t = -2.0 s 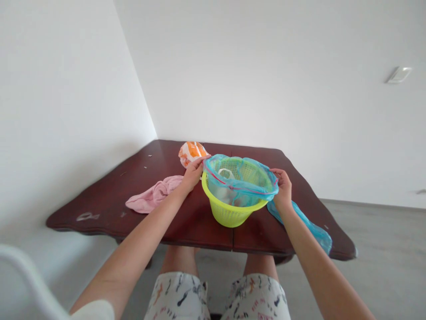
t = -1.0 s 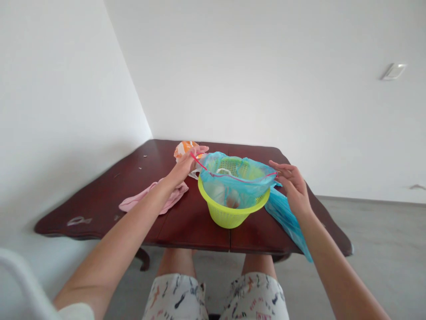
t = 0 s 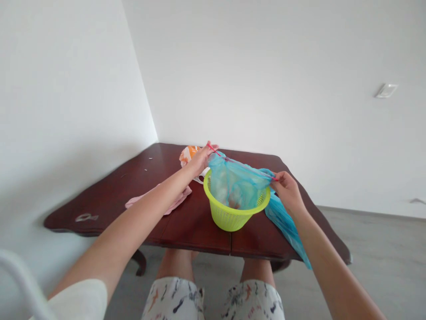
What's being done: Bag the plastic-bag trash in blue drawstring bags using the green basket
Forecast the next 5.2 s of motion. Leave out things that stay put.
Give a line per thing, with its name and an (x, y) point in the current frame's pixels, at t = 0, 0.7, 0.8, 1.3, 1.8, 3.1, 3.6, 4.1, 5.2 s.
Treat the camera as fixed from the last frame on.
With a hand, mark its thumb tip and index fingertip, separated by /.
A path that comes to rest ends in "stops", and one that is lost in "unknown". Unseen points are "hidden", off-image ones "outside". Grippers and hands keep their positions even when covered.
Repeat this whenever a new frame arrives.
filled blue drawstring bag: (240, 183) (243, 180) (244, 181) (243, 199) (241, 202) (254, 215) (240, 213) (247, 202) (241, 181)
left hand: (211, 139)/(218, 148) (203, 135)/(213, 138) (200, 143)/(210, 146) (196, 173)/(210, 176) (189, 183)/(206, 180) (159, 232)/(203, 195) (169, 212)/(199, 196) (178, 161)/(186, 155) unknown
right hand: (266, 179)/(276, 181) (288, 171)/(298, 177) (296, 178)/(307, 186) (283, 230)/(279, 223) (277, 239)/(271, 234) (398, 293)/(315, 224) (342, 300)/(288, 211) (361, 233)/(366, 190) (261, 101)/(271, 99)

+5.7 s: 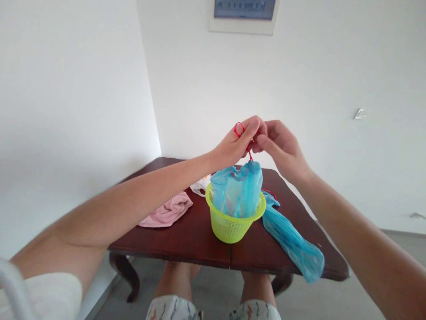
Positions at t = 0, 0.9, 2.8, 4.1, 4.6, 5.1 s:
left hand: (266, 116)/(264, 140) (258, 110)/(255, 135) (274, 166)/(265, 165) (240, 124)/(269, 140) (237, 164)/(232, 174) (217, 188)/(204, 187)
right hand: (258, 135)/(258, 133) (241, 172)/(239, 170) (256, 159)/(244, 166) (256, 152)/(250, 158) (268, 160)/(267, 165) (253, 170)/(252, 181)

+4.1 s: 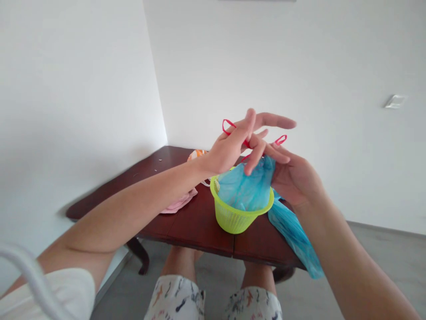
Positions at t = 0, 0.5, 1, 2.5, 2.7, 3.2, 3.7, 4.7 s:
filled blue drawstring bag: (245, 188) (240, 188) (237, 189) (236, 192) (239, 192) (229, 192) (264, 94) hidden
left hand: (256, 105)/(288, 128) (246, 156)/(240, 165) (224, 179)/(209, 179) (252, 177)/(248, 184) (241, 190)/(240, 175) (228, 199)/(237, 175) (204, 193)/(207, 191) (208, 196)/(210, 200)
right hand: (270, 142)/(263, 149) (282, 152)/(280, 158) (265, 162)/(262, 174) (245, 186)/(243, 175) (244, 185)/(243, 181) (238, 193)/(230, 184) (289, 96)/(282, 84) unknown

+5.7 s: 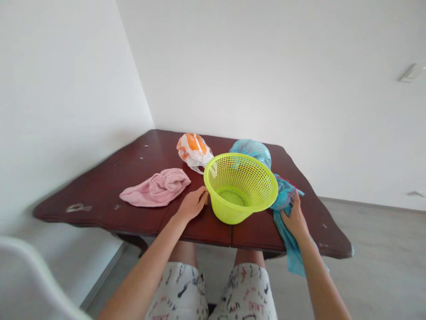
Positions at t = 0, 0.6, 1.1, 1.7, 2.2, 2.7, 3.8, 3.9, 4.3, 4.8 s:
empty blue drawstring bag: (288, 218) (293, 232) (294, 228) (294, 227) (316, 227) (327, 99) (271, 126) (264, 132) (279, 87) (297, 144)
left hand: (208, 193)/(208, 198) (206, 192)/(208, 198) (206, 192)/(207, 198) (204, 191)/(205, 197) (167, 181)/(173, 188) (278, 109)/(278, 133) (235, 43)/(224, 42) (234, 35)/(225, 37) (230, 11)/outside (227, 106)/(225, 100)
right hand: (281, 208)/(294, 191) (284, 214)/(279, 197) (278, 211)/(281, 201) (302, 209)/(291, 210) (319, 204)/(323, 199) outside (325, 98)/(324, 98) (316, 86)/(315, 92) (338, 83)/(331, 90) (316, 141)/(313, 147)

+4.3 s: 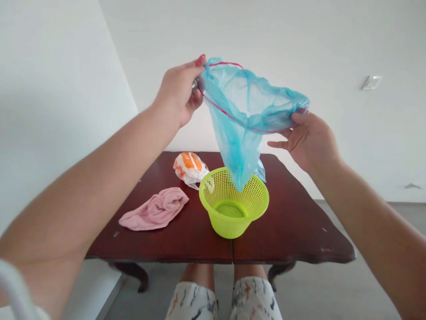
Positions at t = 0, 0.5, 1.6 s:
empty blue drawstring bag: (244, 120) (240, 168) (237, 196)
left hand: (205, 69)/(206, 61) (210, 134)/(209, 129) (201, 176)/(196, 177)
right hand: (288, 112)/(288, 115) (287, 154)/(286, 159) (275, 197)/(278, 196)

